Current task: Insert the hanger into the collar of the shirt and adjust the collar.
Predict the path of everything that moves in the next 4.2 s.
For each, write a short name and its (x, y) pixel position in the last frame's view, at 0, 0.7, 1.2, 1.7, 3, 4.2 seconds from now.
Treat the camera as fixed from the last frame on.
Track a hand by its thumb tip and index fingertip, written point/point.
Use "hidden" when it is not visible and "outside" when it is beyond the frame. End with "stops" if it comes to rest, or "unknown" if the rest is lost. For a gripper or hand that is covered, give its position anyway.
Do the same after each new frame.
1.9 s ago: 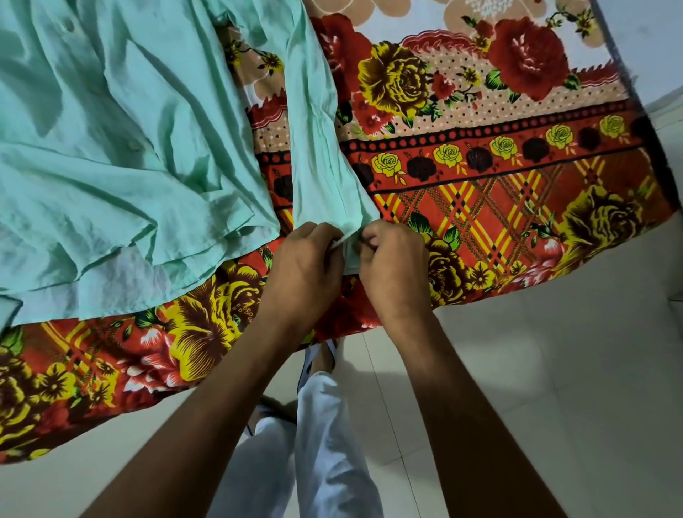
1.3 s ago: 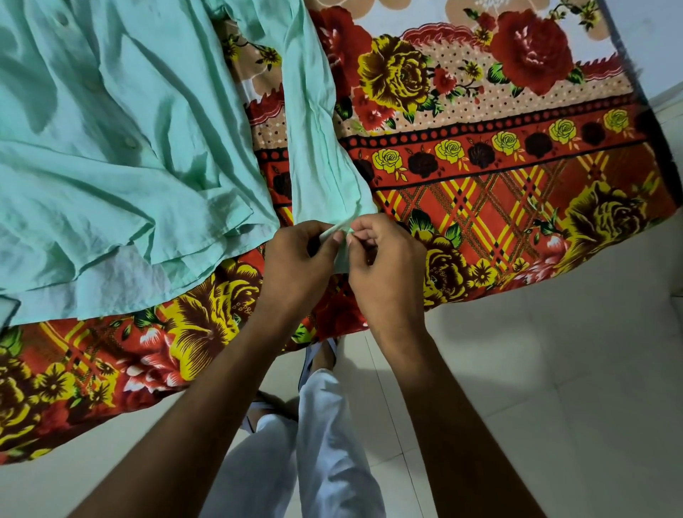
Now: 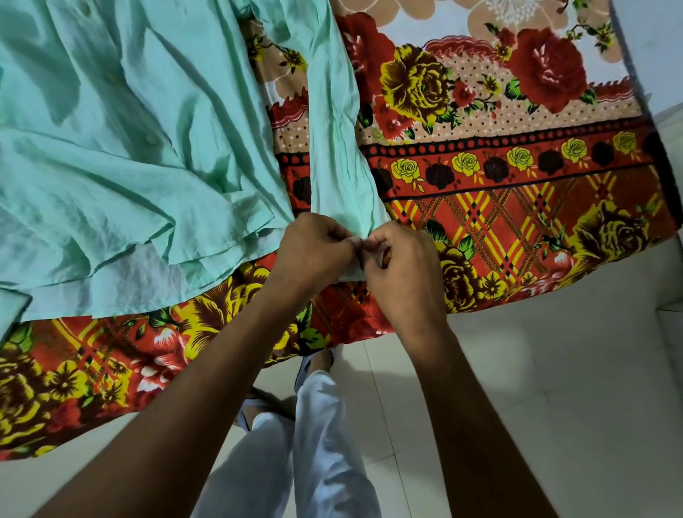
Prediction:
mint green button-up shirt: (123, 75) (112, 97) (112, 97) (127, 61) (129, 66) (144, 105)
left hand: (354, 237)/(354, 249) outside outside outside outside outside
right hand: (361, 249)/(368, 246) outside outside outside outside outside

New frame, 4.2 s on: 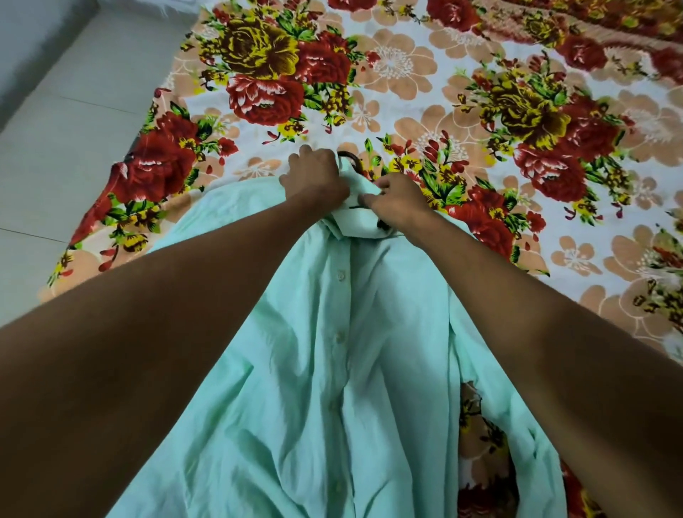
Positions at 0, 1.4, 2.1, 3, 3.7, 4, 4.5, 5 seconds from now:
mint green button-up shirt: (336, 406) (332, 427) (330, 427) (330, 423) (330, 431) (330, 429) stops
black plastic hanger: (348, 187) (336, 201) (339, 201) (335, 200) (333, 204) (334, 203) stops
left hand: (336, 184)/(331, 170) (262, 194)/(261, 191) (276, 195)/(287, 205) (283, 183)/(287, 194) (280, 189)/(287, 200) (281, 189)/(287, 201) (280, 184)/(279, 204) (282, 189)/(290, 200)
right hand: (359, 195)/(370, 194) (376, 196)/(379, 203) (364, 195)/(360, 207) (385, 251)/(381, 228) (361, 214)/(380, 196) (360, 197)/(367, 210) (343, 188)/(343, 187) (346, 184)/(338, 202)

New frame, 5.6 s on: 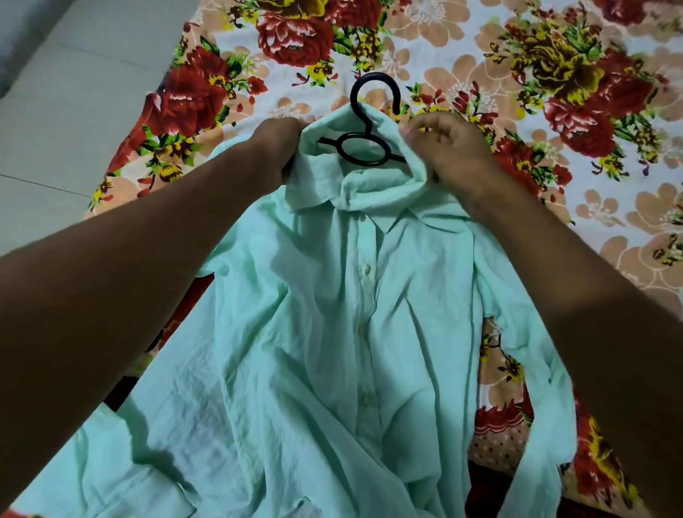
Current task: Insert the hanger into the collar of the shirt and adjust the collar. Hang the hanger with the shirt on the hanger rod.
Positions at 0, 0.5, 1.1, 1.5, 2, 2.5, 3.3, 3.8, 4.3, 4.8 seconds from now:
mint green button-up shirt: (357, 347) (358, 348) (357, 349) (380, 289) hidden hidden hidden hidden hidden hidden
black plastic hanger: (364, 155) (370, 161) (380, 172) outside hidden hidden hidden hidden hidden hidden
left hand: (309, 136)/(322, 144) (303, 200)/(315, 153) (331, 167)/(288, 159) outside unknown
right hand: (398, 132)/(404, 139) (407, 166)/(413, 176) (420, 185)/(418, 178) outside unknown

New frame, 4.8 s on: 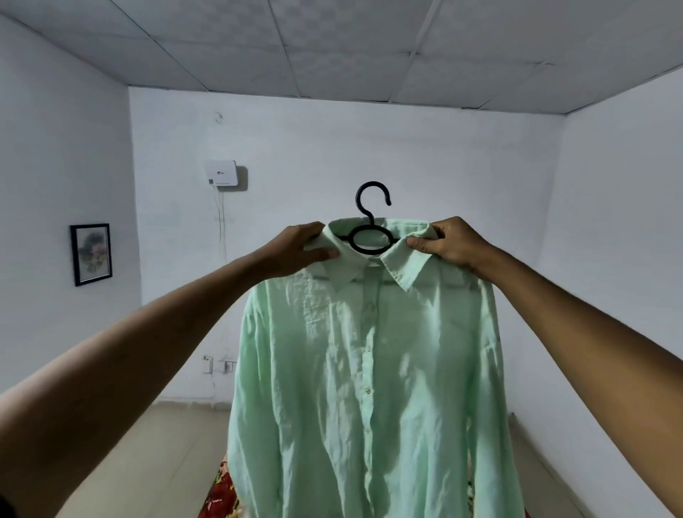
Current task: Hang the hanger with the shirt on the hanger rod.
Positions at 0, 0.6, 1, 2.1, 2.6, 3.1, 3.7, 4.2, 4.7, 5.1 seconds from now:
mint green button-up shirt: (368, 385) (341, 381) (351, 373) (335, 380) (341, 378) (355, 393) (356, 467) outside hidden hidden
black plastic hanger: (370, 249) (357, 242) (349, 231) (342, 244) (343, 245) (359, 257) (329, 311) outside hidden hidden
left hand: (335, 251)/(319, 250) (327, 226)/(314, 238) (316, 217)/(306, 233) (311, 227)/(301, 240) (313, 229)/(307, 242) (327, 242)/(321, 246) (280, 317)/(267, 310) outside unknown
right hand: (407, 241)/(414, 249) (459, 266)/(459, 259) (463, 258)/(469, 255) (445, 271)/(455, 266) (461, 262)/(456, 262) (415, 260)/(421, 250) (374, 318)/(376, 308) outside unknown

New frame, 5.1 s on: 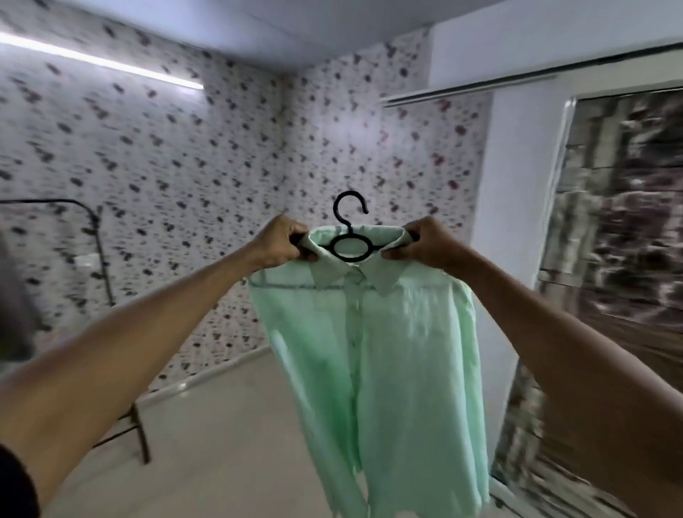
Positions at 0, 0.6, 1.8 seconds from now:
mint green button-up shirt: (379, 374) (177, 305) (61, 269)
black plastic hanger: (351, 257) (142, 231) (51, 228)
left hand: (311, 262)/(303, 257) (107, 242)/(88, 233) (26, 224)/(23, 211)
right hand: (386, 259)/(398, 256) (172, 228)/(179, 223) (71, 225)/(69, 224)

